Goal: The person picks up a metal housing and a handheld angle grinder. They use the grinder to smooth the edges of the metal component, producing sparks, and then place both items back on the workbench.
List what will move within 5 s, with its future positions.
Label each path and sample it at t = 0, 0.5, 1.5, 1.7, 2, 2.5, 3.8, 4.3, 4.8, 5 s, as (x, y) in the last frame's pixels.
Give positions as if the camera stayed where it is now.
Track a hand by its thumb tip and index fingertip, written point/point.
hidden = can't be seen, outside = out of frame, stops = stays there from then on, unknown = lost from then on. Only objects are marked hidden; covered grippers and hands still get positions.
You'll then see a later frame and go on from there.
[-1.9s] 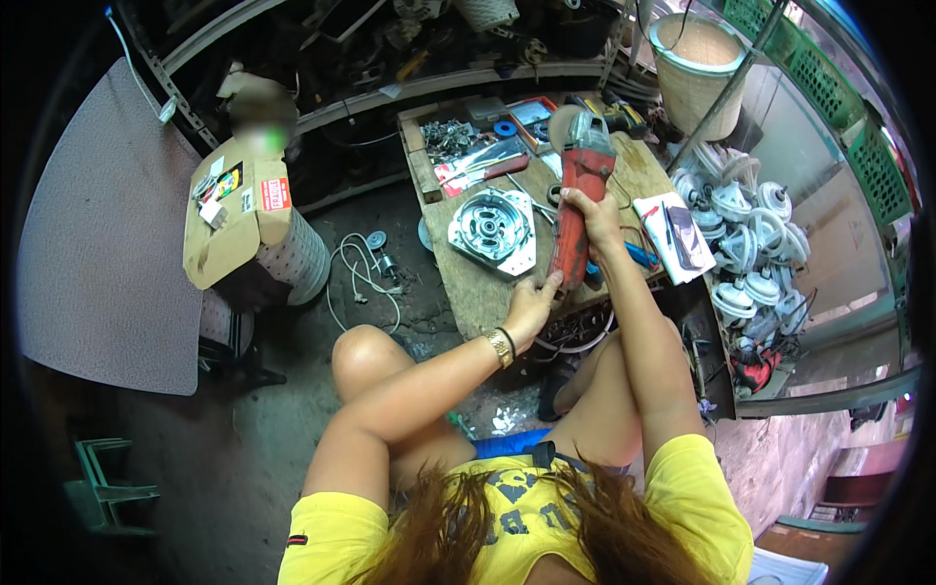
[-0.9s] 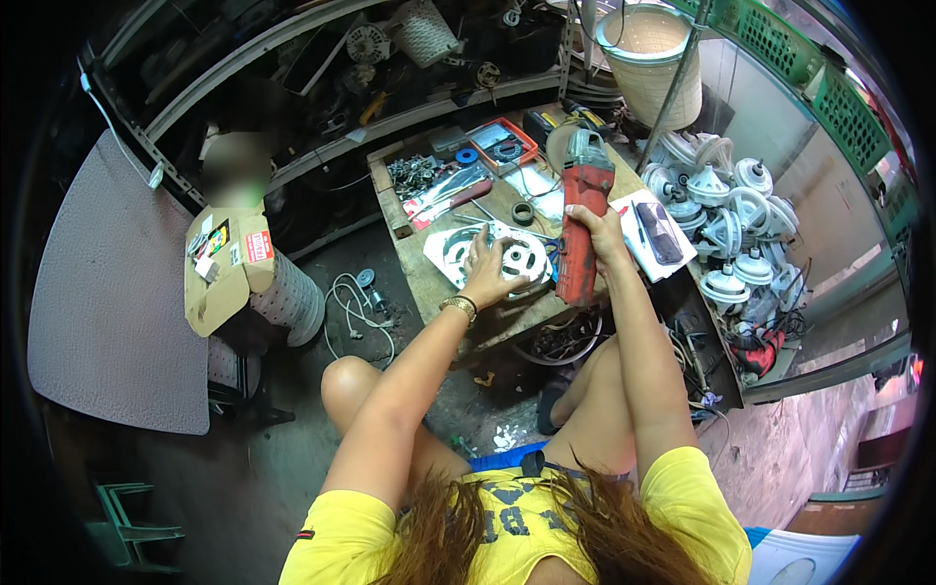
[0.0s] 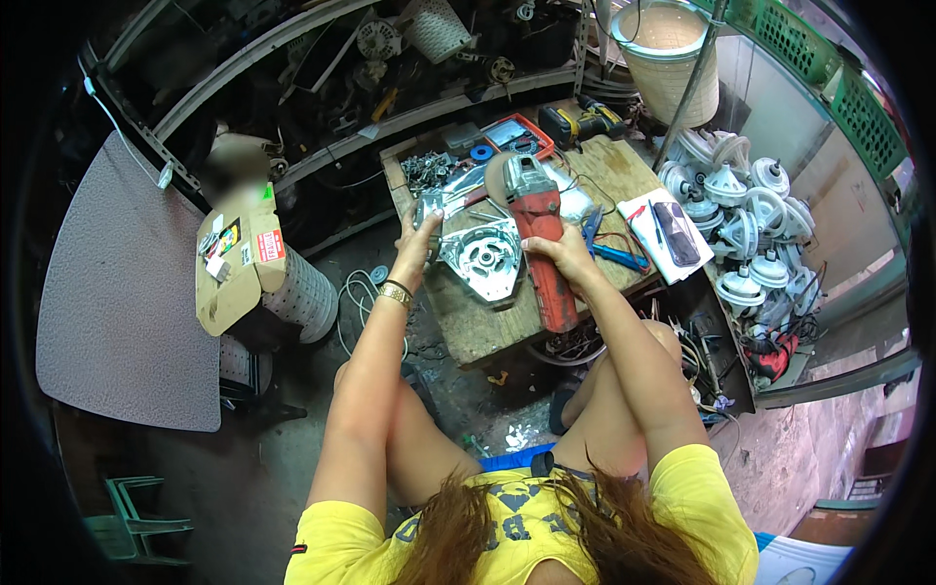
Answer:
red angle grinder: (540, 234) (519, 241) (520, 237) (515, 241) (506, 243) (508, 243) (508, 240) (508, 241) (515, 236) (502, 240)
round silver metal housing: (430, 224) (445, 229) (404, 208) (409, 225) (428, 226) (435, 227) (434, 230) (435, 230) (410, 232) (420, 234)
left hand: (437, 213)/(423, 207) (437, 208)/(451, 212) (427, 210)/(398, 190) (417, 200)/(403, 195) (430, 204)/(420, 202) (429, 207)/(431, 205) (413, 201)/(446, 216) (414, 200)/(448, 218) (395, 201)/(416, 210) (403, 202)/(432, 216)
right hand: (523, 245)/(531, 228) (503, 251)/(507, 236) (504, 247)/(511, 232) (500, 251)/(505, 235) (491, 253)/(497, 236) (491, 254)/(498, 237) (490, 252)/(498, 233) (491, 252)/(499, 235) (496, 248)/(505, 227) (486, 253)/(494, 234)

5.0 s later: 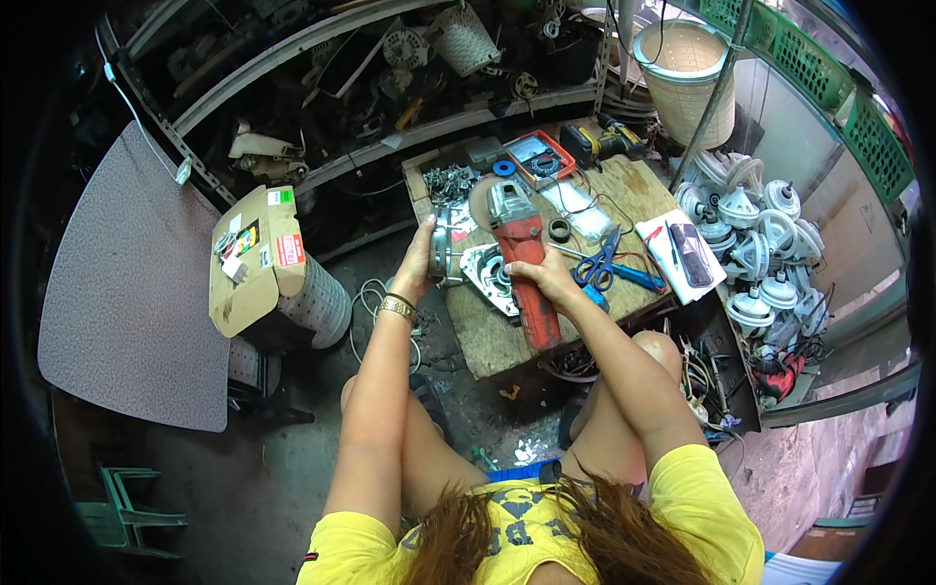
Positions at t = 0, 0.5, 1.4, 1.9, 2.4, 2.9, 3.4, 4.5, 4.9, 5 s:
round silver metal housing: (443, 247) (458, 244) (426, 225) (451, 246) (453, 247) (434, 243) (451, 246) stops
left hand: (426, 214)/(453, 229) (440, 217)/(467, 236) (430, 231)/(411, 202) (435, 222)/(449, 225) (435, 223)/(451, 231) (424, 220)/(426, 216) (430, 218)/(458, 232) (432, 220)/(463, 233) stops

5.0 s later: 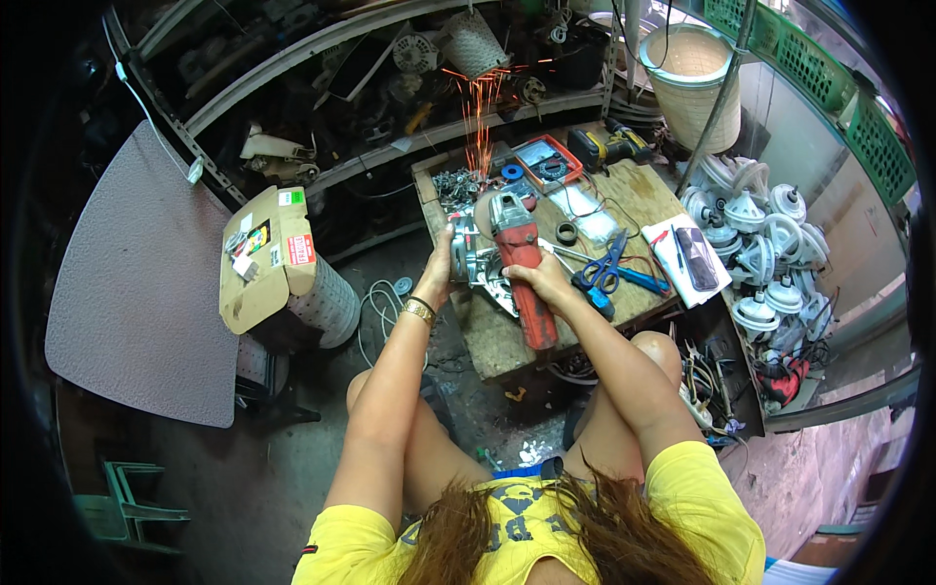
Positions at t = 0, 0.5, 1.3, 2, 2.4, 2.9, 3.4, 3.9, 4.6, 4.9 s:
red angle grinder: (521, 262) (546, 254) (548, 254) stops
round silver metal housing: (464, 250) (482, 253) (502, 251) stops
left hand: (445, 224)/(474, 238) (462, 231)/(488, 234) (481, 231)/(506, 236) (474, 225)/(500, 231) (477, 225)/(500, 231) (480, 224)/(502, 232) (479, 224)/(502, 232) stops
right hand: (505, 273)/(514, 257) (530, 262)/(538, 245) (532, 260)/(542, 246) stops

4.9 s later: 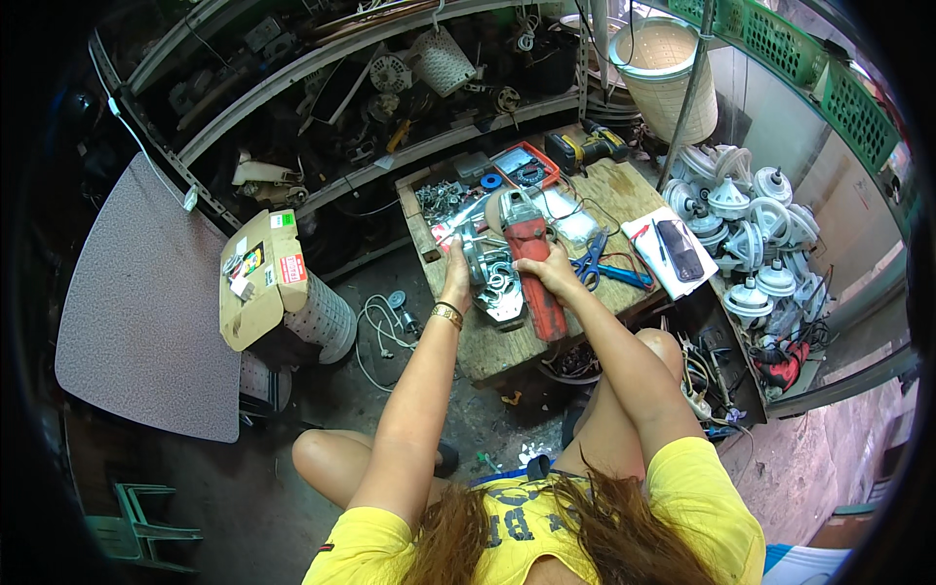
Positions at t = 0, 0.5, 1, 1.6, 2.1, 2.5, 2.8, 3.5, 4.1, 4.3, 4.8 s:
red angle grinder: (531, 256) (526, 258) (526, 258) (528, 256) (541, 248) (568, 231) (561, 227) (553, 228) (589, 189) (615, 179) (627, 185)
round silver metal housing: (477, 256) (479, 256) (479, 257) (479, 257) (482, 265) (484, 277) (483, 275) (483, 275) (484, 272) (484, 279) (464, 283)
left hand: (451, 234)/(481, 241) (457, 235)/(484, 244) (457, 236)/(485, 246) (457, 236)/(484, 245) (451, 242)/(487, 245) (451, 261)/(441, 260) (548, 320)/(530, 302) (552, 290)/(546, 273) (472, 263)/(449, 256) (477, 284)/(448, 284) (445, 286)/(458, 278)
right hand: (513, 264)/(524, 247) (509, 267)/(519, 251) (510, 265)/(521, 248) (510, 264)/(522, 247) (525, 252)/(535, 239) (551, 225)/(554, 223) (548, 221)/(551, 219) (548, 217)/(547, 213) (566, 199)/(599, 166) (600, 197)/(624, 166) (614, 207)/(629, 180)

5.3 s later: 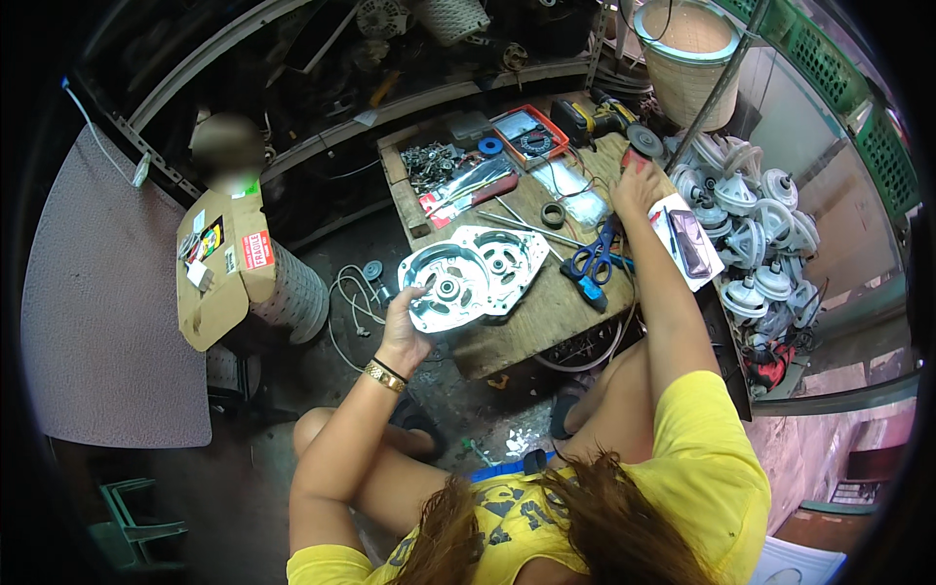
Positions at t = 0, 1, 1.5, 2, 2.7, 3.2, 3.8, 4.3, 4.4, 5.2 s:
round silver metal housing: (445, 287) (442, 288) (430, 285) (427, 281) (432, 280) (390, 262) (402, 279) (398, 252) (388, 248) (418, 260)
long blue-handled screwdriver: (605, 256) (577, 236) (565, 252) (540, 252) (541, 260) (865, 374) (739, 392) (735, 395) (734, 396) (717, 408)
left hand: (424, 286)/(438, 270) (420, 282)/(440, 272) (409, 283)/(424, 273) (404, 285)/(419, 269) (404, 283)/(419, 265) (328, 279)/(382, 238) (357, 269)/(404, 252) (416, 285)/(384, 217) (399, 260)/(376, 212) (379, 240)/(429, 233)
right hand: (613, 183)/(632, 163) (588, 241)/(575, 232) (588, 344)/(598, 290) (594, 339)/(578, 305) (615, 341)/(597, 304) (857, 401)/(853, 359) (752, 389)/(744, 380) (738, 334)/(738, 334) (742, 301)/(745, 295) (553, 203)/(569, 188)

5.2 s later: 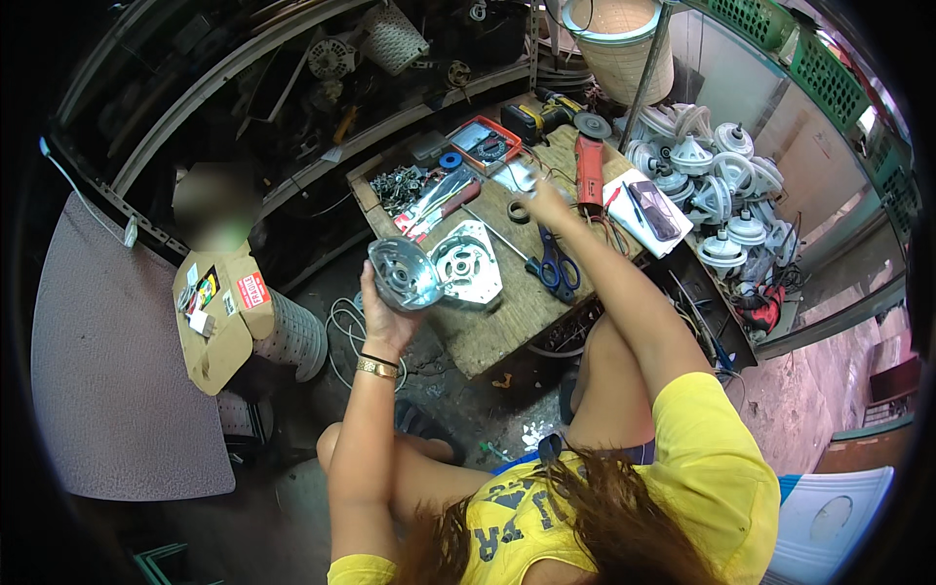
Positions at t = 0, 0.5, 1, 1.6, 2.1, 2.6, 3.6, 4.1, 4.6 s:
red angle grinder: (589, 164) (592, 155) (580, 139) (511, 193) (511, 191) (537, 190) (562, 195) (543, 211) (526, 216)
round silver metal housing: (405, 273) (456, 269) (455, 260) (450, 270) (450, 270) (448, 266) (512, 259) (422, 220) (402, 227)
left hand: (366, 260)/(410, 247) (421, 255)/(448, 252) (478, 247)/(451, 228) (539, 281)/(504, 254) (525, 283)/(505, 282) (424, 254)/(400, 266) (531, 276)/(479, 240) (416, 227)/(413, 209) (398, 230)/(395, 211)
right hand: (521, 201)/(534, 185) (579, 176)/(609, 167) (591, 147)/(565, 146) (491, 201)/(501, 189) (493, 198)/(503, 183) (519, 200)/(528, 188) (545, 199)/(552, 193) (524, 231)/(534, 207) (506, 232)/(515, 208)

